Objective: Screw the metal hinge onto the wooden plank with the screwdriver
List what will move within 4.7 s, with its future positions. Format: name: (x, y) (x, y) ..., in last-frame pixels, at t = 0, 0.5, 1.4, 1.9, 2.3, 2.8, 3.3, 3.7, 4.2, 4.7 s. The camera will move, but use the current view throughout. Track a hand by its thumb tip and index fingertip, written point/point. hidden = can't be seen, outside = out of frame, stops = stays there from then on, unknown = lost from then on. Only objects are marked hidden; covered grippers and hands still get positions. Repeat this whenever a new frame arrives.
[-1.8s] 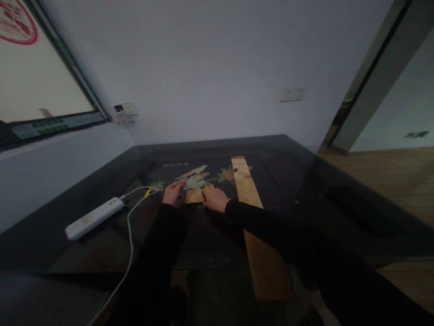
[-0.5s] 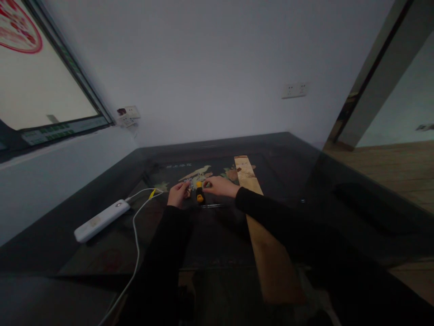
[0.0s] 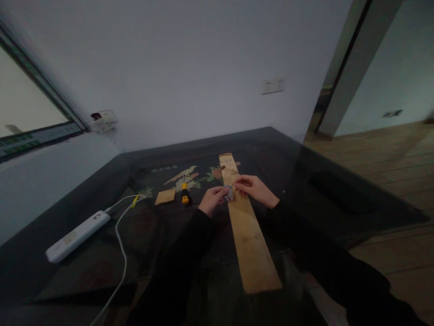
metal hinge: (229, 193) (238, 205) (239, 207) (238, 205) (239, 205) (236, 205) (239, 206) (239, 207) (235, 206) hidden
left hand: (231, 189)/(226, 196) (244, 202)/(237, 208) (244, 205)/(236, 211) (244, 204)/(233, 209) (244, 203)/(233, 208) (244, 204)/(234, 209) (244, 204)/(233, 209) (244, 204)/(234, 210) (240, 205)/(233, 209) (239, 204)/(232, 209)
right hand: (234, 186)/(235, 186) (239, 196)/(239, 195) (239, 202)/(237, 200) (241, 192)/(242, 190) (241, 201)/(239, 199) (239, 213)/(240, 209) (241, 192)/(242, 198) (238, 200)/(239, 203) (234, 212)/(235, 209) (234, 209)/(234, 207)

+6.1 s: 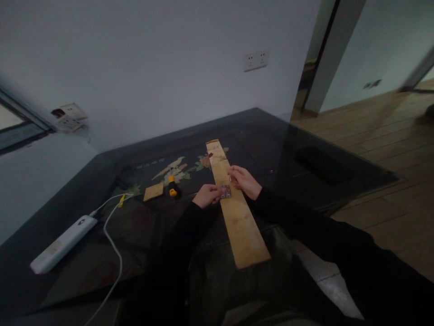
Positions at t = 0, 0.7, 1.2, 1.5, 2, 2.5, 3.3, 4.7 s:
metal hinge: (225, 191) (226, 190) (226, 194) (226, 196) (220, 193) (146, 206) hidden hidden
small metal screws: (229, 176) (228, 175) (230, 174) (232, 173) (234, 172) (222, 166) hidden (157, 211)
left hand: (230, 189)/(221, 196) (230, 189)/(223, 196) (230, 193)/(220, 200) (229, 193)/(220, 200) (222, 191)/(216, 196) (150, 205)/(145, 205) (147, 220)/(146, 217) (164, 221)/(161, 209)
right hand: (227, 172)/(228, 175) (228, 172)/(225, 175) (223, 183)/(222, 183) (224, 189)/(224, 188) (232, 168)/(233, 172) (225, 168)/(221, 167) (150, 210)/(150, 210) (243, 213)/(237, 210)

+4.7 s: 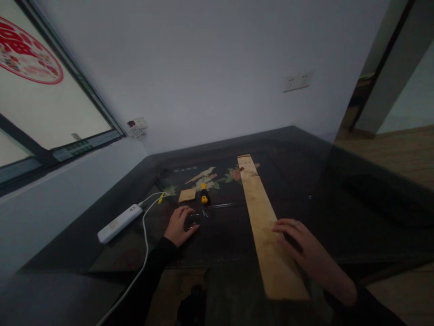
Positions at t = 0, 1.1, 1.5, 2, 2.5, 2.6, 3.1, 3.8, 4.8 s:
long wooden plank: (259, 206) (260, 207) (249, 202) (230, 192) (217, 190) (216, 189) (209, 187) (215, 188) (215, 188)
yellow and black screwdriver: (204, 193) (202, 187) (191, 198) (185, 211) (183, 213) (182, 213) (182, 212) (190, 202) (196, 199)
left hand: (197, 225)/(195, 213) (202, 193)/(201, 185) (183, 206)/(187, 197) (176, 221)/(181, 211) (175, 222)/(179, 213) (175, 222)/(178, 213) (179, 222)/(180, 212) (191, 202)/(193, 196) unknown
right hand: (279, 236)/(272, 231) (254, 276)/(245, 249) (255, 270)/(241, 245) (235, 246)/(227, 227) (216, 237)/(211, 221) (212, 236)/(208, 220) (200, 231)/(201, 216) (214, 234)/(211, 219) (215, 233)/(212, 219)

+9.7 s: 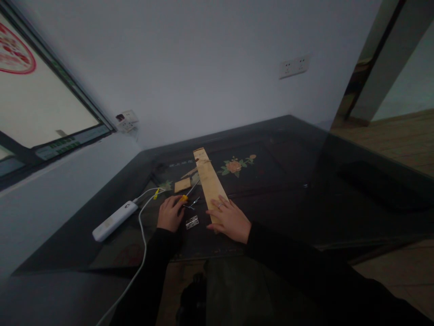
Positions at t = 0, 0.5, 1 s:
left hand: (183, 207)/(186, 203) (187, 208)/(189, 208) (191, 204)/(195, 201)

